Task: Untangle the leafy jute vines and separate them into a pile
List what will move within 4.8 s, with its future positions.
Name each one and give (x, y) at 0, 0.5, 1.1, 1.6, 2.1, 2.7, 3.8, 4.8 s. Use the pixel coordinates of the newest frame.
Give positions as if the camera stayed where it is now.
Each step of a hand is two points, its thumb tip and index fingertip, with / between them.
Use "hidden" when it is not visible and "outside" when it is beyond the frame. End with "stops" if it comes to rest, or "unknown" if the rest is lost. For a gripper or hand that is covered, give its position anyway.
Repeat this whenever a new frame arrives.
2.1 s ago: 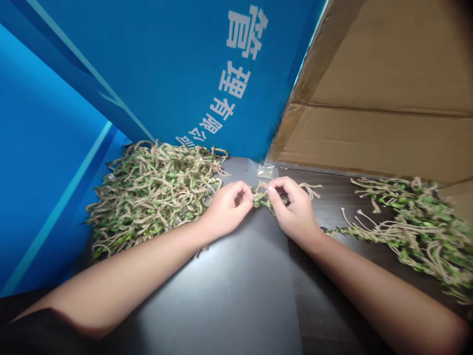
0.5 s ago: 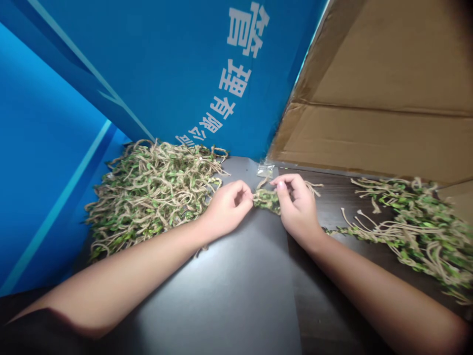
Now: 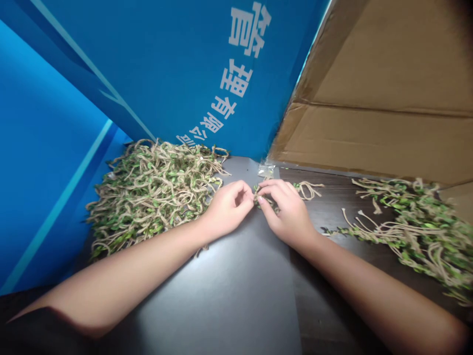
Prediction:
leafy jute vine strand: (271, 198) (277, 191) (275, 188) (275, 192) (269, 192) (271, 191) (278, 199) (274, 205)
left hand: (252, 196)/(251, 203) (251, 198)/(250, 203) (251, 199)/(249, 204) (249, 199)/(248, 203) (250, 186)/(247, 195) (247, 181)/(243, 188) (260, 201)/(254, 198) (254, 198)/(251, 204)
right hand: (261, 199)/(258, 198) (299, 177)/(299, 178) (284, 190)/(294, 158) (281, 188)/(296, 155) (271, 189)/(274, 175) (263, 195)/(265, 181) (264, 195)/(260, 197) (259, 201)/(259, 205)

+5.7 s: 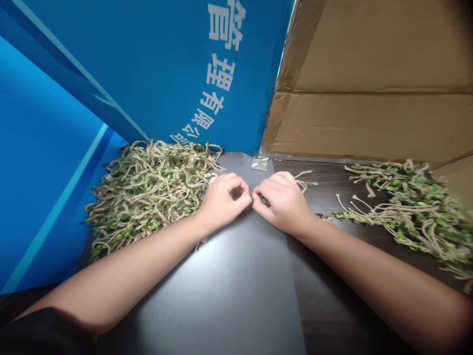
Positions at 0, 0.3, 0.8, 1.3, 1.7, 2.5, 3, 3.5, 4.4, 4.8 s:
leafy jute vine strand: (265, 199) (263, 200) (264, 195) (258, 196) (262, 193) (272, 192) (267, 190) (272, 195) stops
left hand: (246, 194)/(246, 197) (245, 194)/(243, 199) (248, 191)/(244, 200) (253, 201)/(246, 205) (253, 200)/(248, 202) (272, 197)/(270, 201) (262, 192)/(259, 196) (265, 199)/(265, 203) stops
right hand: (256, 193)/(259, 200) (255, 195)/(256, 200) (255, 192)/(256, 197) (259, 200)/(260, 200) (261, 199)/(262, 199) (272, 191)/(268, 189) (271, 197)/(266, 193) (274, 202)/(272, 200) (275, 205)/(273, 203) (278, 204)/(276, 202)

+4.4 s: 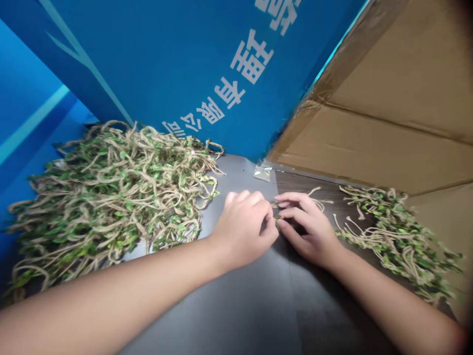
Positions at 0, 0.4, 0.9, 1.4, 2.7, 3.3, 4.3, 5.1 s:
leafy jute vine strand: (279, 210) (282, 210) (279, 210) (279, 213) (283, 216) (285, 217) (276, 214) (280, 222)
right hand: (280, 223)/(279, 221) (283, 222)/(283, 220) (282, 227)/(279, 222) (282, 227)/(282, 225) (286, 224)/(283, 223) (288, 223)/(286, 220) (285, 225)/(278, 220) (294, 224)/(286, 223)

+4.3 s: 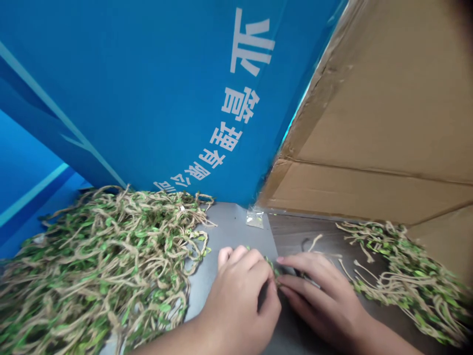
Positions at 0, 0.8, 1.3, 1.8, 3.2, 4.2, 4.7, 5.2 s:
leafy jute vine strand: (277, 272) (283, 284) (283, 288) (288, 287) (288, 310) (306, 301) (312, 300) (313, 307)
left hand: (266, 280)/(268, 292) (265, 280)/(266, 290) (267, 287)/(268, 292) (271, 293)/(273, 299) (279, 289)/(276, 302) (276, 301)/(273, 302) (259, 266)/(258, 268) (279, 264)/(264, 259)
right hand: (291, 287)/(281, 281) (300, 286)/(289, 285) (291, 295)/(283, 289) (296, 304)/(284, 303) (299, 352)/(282, 324) (357, 308)/(339, 295) (370, 301)/(365, 288) (361, 301)/(360, 294)

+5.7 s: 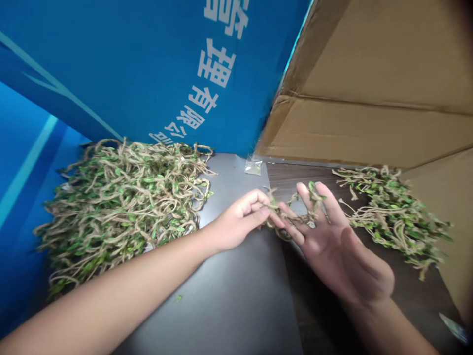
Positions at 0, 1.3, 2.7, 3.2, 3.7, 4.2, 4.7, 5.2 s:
leafy jute vine strand: (290, 215) (285, 223) (280, 232) (281, 239) (281, 241) (280, 241) stops
left hand: (278, 209)/(269, 212) (276, 238)/(281, 232) (279, 234)/(278, 234) (279, 232)/(274, 231) (278, 234)/(275, 235) (274, 234)/(271, 237) stops
right hand: (349, 226)/(319, 185) (294, 227)/(288, 203) (284, 238)/(275, 236) (284, 236)/(281, 238) (289, 243)/(290, 248) (287, 241)/(280, 236) (290, 241)/(289, 242) (287, 241)/(284, 238)

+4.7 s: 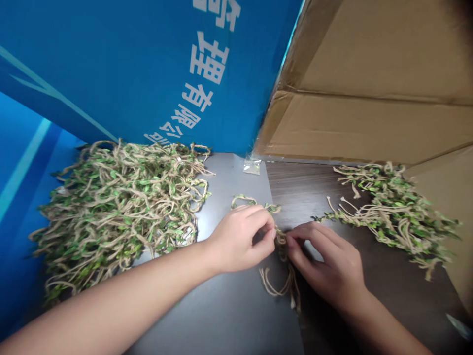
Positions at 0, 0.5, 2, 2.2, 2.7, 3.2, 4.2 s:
left hand: (272, 233)/(270, 236) (274, 232)/(270, 236) (273, 235)/(269, 238) (272, 233)/(269, 237) (275, 236)/(287, 223) (277, 234)/(278, 231) (277, 234)/(274, 236)
right hand: (290, 242)/(289, 243) (287, 242)/(284, 239) (283, 243)/(281, 241) (285, 244)/(285, 244) (292, 238)/(287, 238) (295, 241)/(282, 235) (286, 244)/(289, 251)

